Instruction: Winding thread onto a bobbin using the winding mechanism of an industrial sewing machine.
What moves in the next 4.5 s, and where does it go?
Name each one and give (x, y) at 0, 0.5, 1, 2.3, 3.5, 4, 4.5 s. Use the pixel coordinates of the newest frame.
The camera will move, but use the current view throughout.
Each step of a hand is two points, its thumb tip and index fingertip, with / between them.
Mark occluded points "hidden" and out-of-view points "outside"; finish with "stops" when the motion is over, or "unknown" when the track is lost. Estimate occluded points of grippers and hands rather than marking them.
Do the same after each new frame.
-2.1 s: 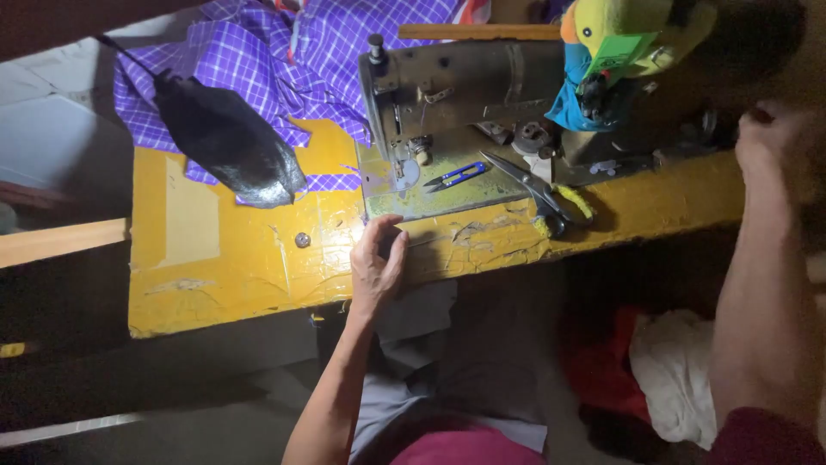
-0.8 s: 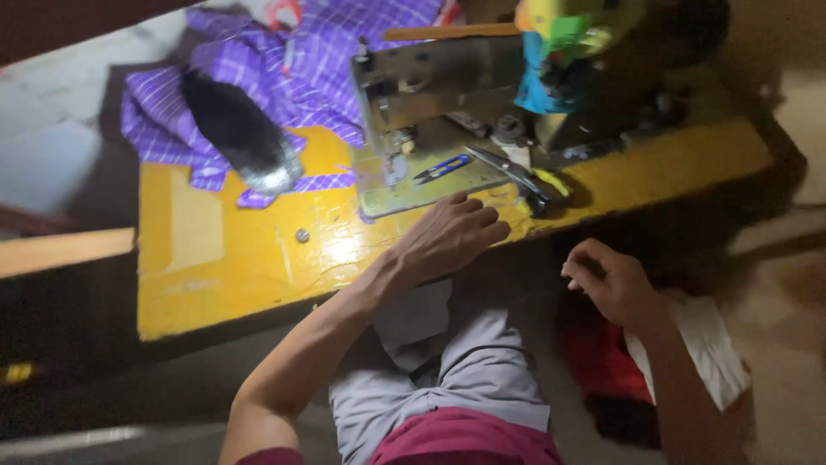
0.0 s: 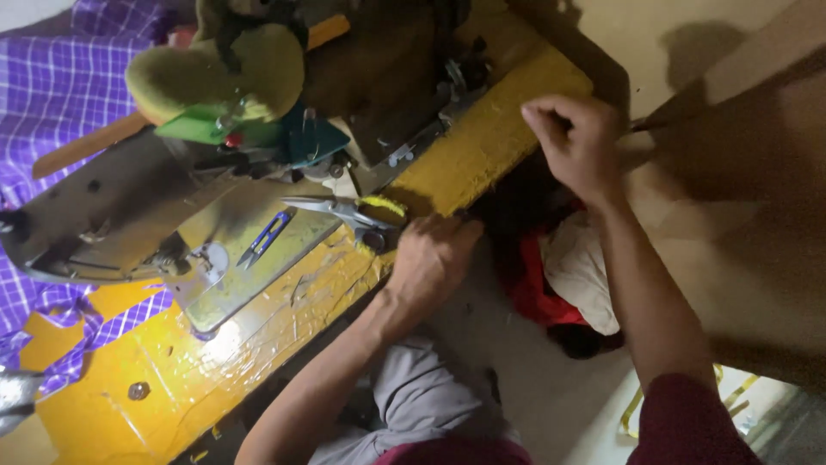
thin sewing thread: (523, 108) (484, 34) (486, 34) (491, 49) (484, 31) (483, 41) (494, 63)
left hand: (464, 236)/(477, 234) (537, 160)/(536, 180) (531, 151)/(532, 159) (521, 153)/(538, 135) (519, 155)/(533, 140) (518, 156)/(534, 137) (531, 152)/(546, 118)
right hand: (521, 110)/(523, 115) (485, 28)/(485, 24) (480, 28)/(479, 32) (501, 52)/(512, 67) (490, 29)/(502, 47) (484, 35)/(501, 46) (506, 65)/(499, 78)

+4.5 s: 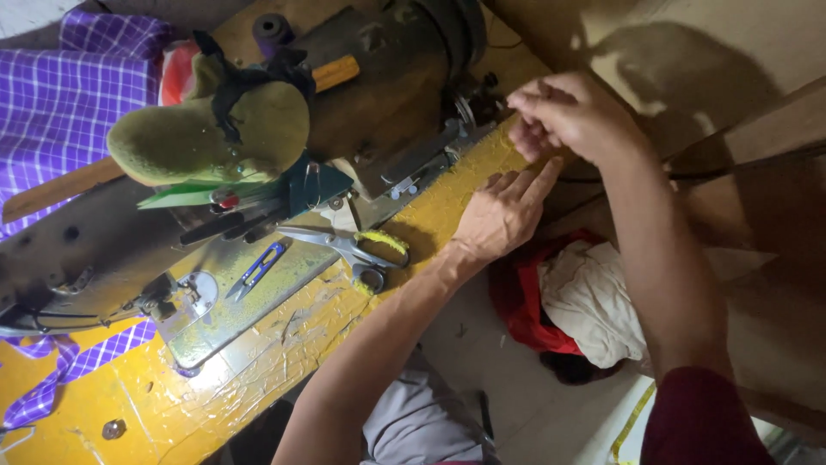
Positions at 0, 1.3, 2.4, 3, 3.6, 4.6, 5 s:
thin sewing thread: (506, 102) (499, 89) (508, 91) (504, 82) (504, 104) hidden hidden
left hand: (539, 193)/(557, 161) (527, 190)/(544, 176) (534, 199)/(545, 183) (532, 195)/(538, 191) (540, 203)/(544, 193) (535, 146)/(524, 129) (560, 136)/(528, 101)
right hand: (519, 106)/(510, 117) (516, 92)/(503, 94) (512, 95)/(508, 92) (510, 85)/(510, 83) (506, 106)/(528, 121) (548, 104)/(525, 103) (554, 107)/(518, 102)

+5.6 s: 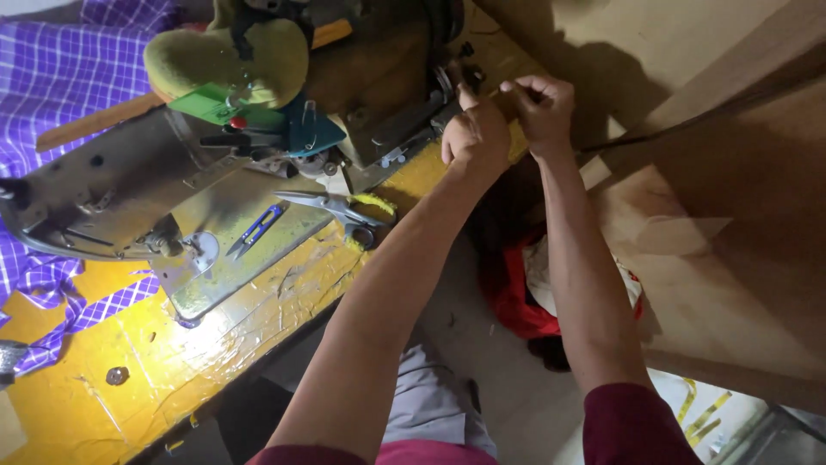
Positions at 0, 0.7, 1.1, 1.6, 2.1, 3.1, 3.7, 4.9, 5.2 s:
left hand: (481, 141)/(467, 101) (504, 129)/(481, 84) (524, 195)/(530, 176) (557, 197)/(561, 203) (546, 198)/(550, 207) (506, 156)/(505, 141) (485, 127)/(482, 106) (493, 107)/(488, 93) (500, 98)/(489, 78)
right hand: (503, 81)/(505, 92) (507, 71)/(516, 97) (527, 133)/(527, 142) (558, 166)/(541, 166) (567, 160)/(545, 163) (513, 78)/(515, 81) (513, 76)/(517, 81) (516, 78)/(522, 81) (528, 71)/(531, 85)

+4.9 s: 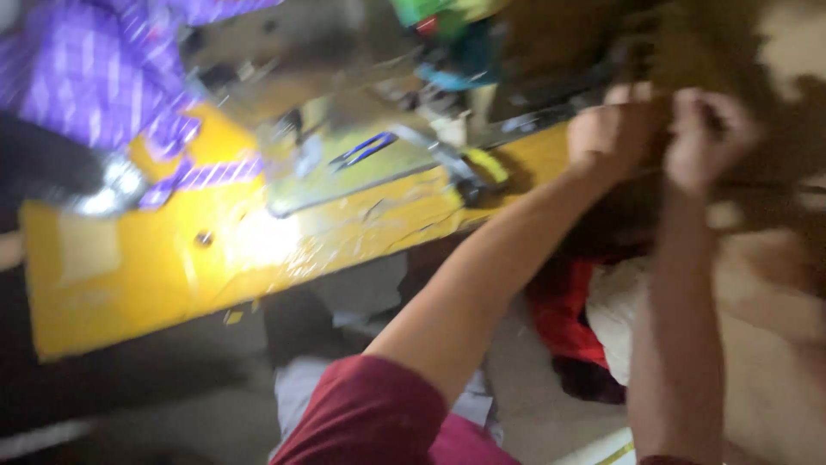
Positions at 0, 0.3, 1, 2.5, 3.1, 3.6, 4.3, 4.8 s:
left hand: (644, 114)/(643, 97) (653, 106)/(648, 81) (646, 126)/(633, 95) (641, 125)/(635, 80) (643, 127)/(638, 79) (656, 124)/(634, 83) (643, 123)/(640, 76) (637, 126)/(634, 85)
right hand: (687, 89)/(692, 94) (697, 86)/(691, 102) (686, 91)/(676, 120) (686, 87)/(680, 100) stops

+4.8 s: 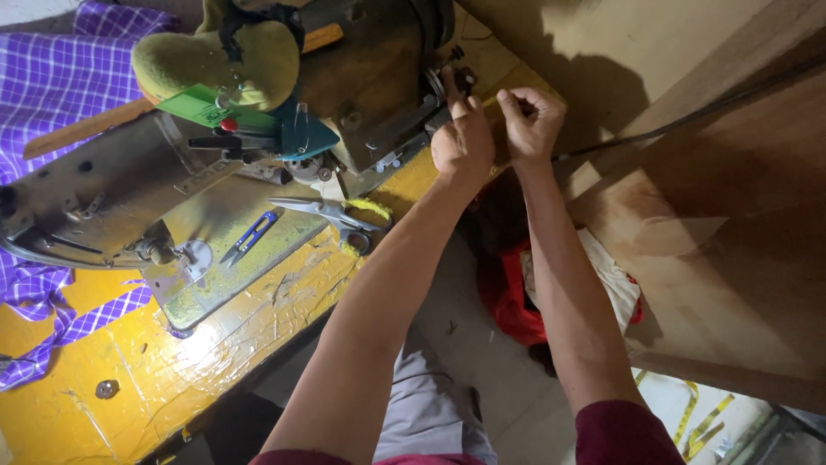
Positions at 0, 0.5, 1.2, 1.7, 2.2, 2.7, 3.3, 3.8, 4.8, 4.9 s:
left hand: (482, 132)/(466, 100) (481, 130)/(465, 98) (484, 127)/(465, 101) (485, 128)/(464, 98) (501, 126)/(467, 100) (498, 128)/(467, 96) (495, 130)/(467, 98) (501, 129)/(467, 97) (497, 127)/(466, 95) (493, 130)/(466, 95)

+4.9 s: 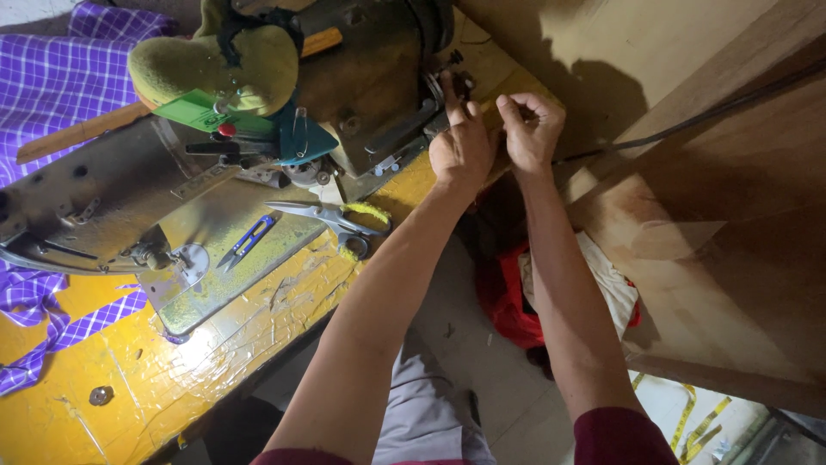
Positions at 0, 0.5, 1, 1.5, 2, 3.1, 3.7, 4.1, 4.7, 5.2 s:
thin sewing thread: (496, 98) (495, 97) (495, 98) (494, 97) (497, 100) (502, 94) (513, 97) stops
left hand: (491, 134)/(465, 99) (500, 133)/(465, 102) (492, 138)/(463, 99) (486, 140)/(462, 102) (469, 127)/(451, 89) (467, 73)/(469, 93) (484, 143)/(476, 131) (474, 143)/(463, 110) (470, 137)/(457, 95) (476, 127)/(461, 105)
right hand: (502, 94)/(501, 110) (501, 93)/(500, 108) (501, 94)/(502, 106) (500, 94)/(498, 104) (499, 97)/(514, 127) (505, 91)/(503, 110) (519, 91)/(518, 107) (522, 92)/(534, 131) (522, 95)/(522, 118) (517, 98)/(513, 115)

